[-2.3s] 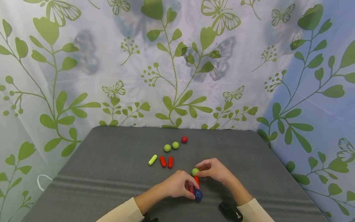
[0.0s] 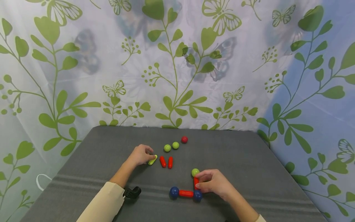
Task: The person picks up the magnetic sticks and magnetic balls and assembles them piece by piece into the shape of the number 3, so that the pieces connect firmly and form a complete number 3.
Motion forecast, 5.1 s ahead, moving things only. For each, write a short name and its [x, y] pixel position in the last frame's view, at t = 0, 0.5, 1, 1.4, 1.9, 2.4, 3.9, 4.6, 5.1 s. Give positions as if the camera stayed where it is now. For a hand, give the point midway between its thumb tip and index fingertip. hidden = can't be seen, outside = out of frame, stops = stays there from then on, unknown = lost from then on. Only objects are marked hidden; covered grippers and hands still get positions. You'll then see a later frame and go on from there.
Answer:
light green magnetic stick: [153, 160] [153, 159] [153, 160] [153, 158] [161, 156] [170, 157] [193, 160] [195, 162] [196, 163]
left hand: [156, 157] [158, 160] [158, 160] [158, 159] [165, 155] [173, 156] [197, 160] [199, 162] [200, 164]

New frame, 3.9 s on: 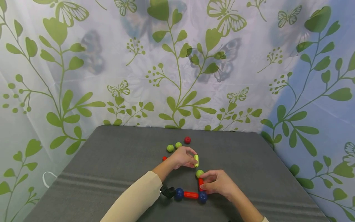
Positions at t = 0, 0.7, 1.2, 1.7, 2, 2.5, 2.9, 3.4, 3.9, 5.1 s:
left hand: [200, 160] [202, 163] [203, 164] [203, 164] [203, 164] [199, 164] [192, 159] [182, 151] [173, 146] [176, 150]
right hand: [202, 184] [202, 184] [202, 184] [203, 184] [204, 180] [203, 176] stops

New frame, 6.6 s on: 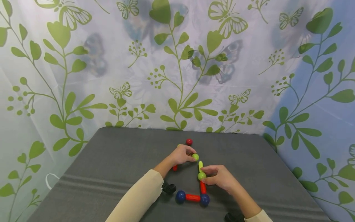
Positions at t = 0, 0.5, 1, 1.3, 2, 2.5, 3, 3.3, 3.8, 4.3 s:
left hand: [199, 158] [202, 159] [203, 159] [203, 159] [183, 155] [173, 159] [170, 165] [170, 167] stops

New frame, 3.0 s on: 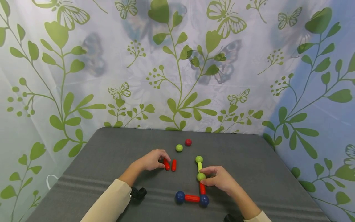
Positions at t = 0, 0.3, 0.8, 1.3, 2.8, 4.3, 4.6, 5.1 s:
red magnetic stick: [166, 165] [166, 165] [165, 167] [166, 167] [187, 157] [193, 160] stops
left hand: [169, 166] [169, 167] [168, 169] [170, 169] [192, 160] [197, 161] [196, 161] [186, 149]

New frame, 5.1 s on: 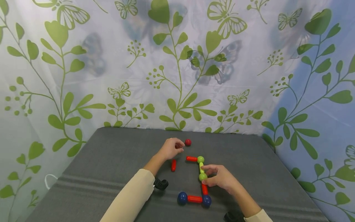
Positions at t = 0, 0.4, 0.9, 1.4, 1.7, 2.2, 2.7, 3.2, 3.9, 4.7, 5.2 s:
green magnetic ball: [179, 147] [179, 147] [179, 148] [179, 149] [180, 150] [181, 154] [183, 158] stops
left hand: [186, 149] [183, 146] [183, 148] [184, 149] [183, 151] [185, 155] [185, 159] [186, 159] [177, 160] [176, 170] [177, 173]

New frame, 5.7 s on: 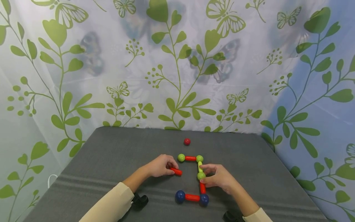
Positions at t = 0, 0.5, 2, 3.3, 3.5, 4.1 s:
red magnetic stick: [176, 171] [180, 168] [188, 171] stops
left hand: [178, 173] [182, 170] [190, 173] [188, 142] stops

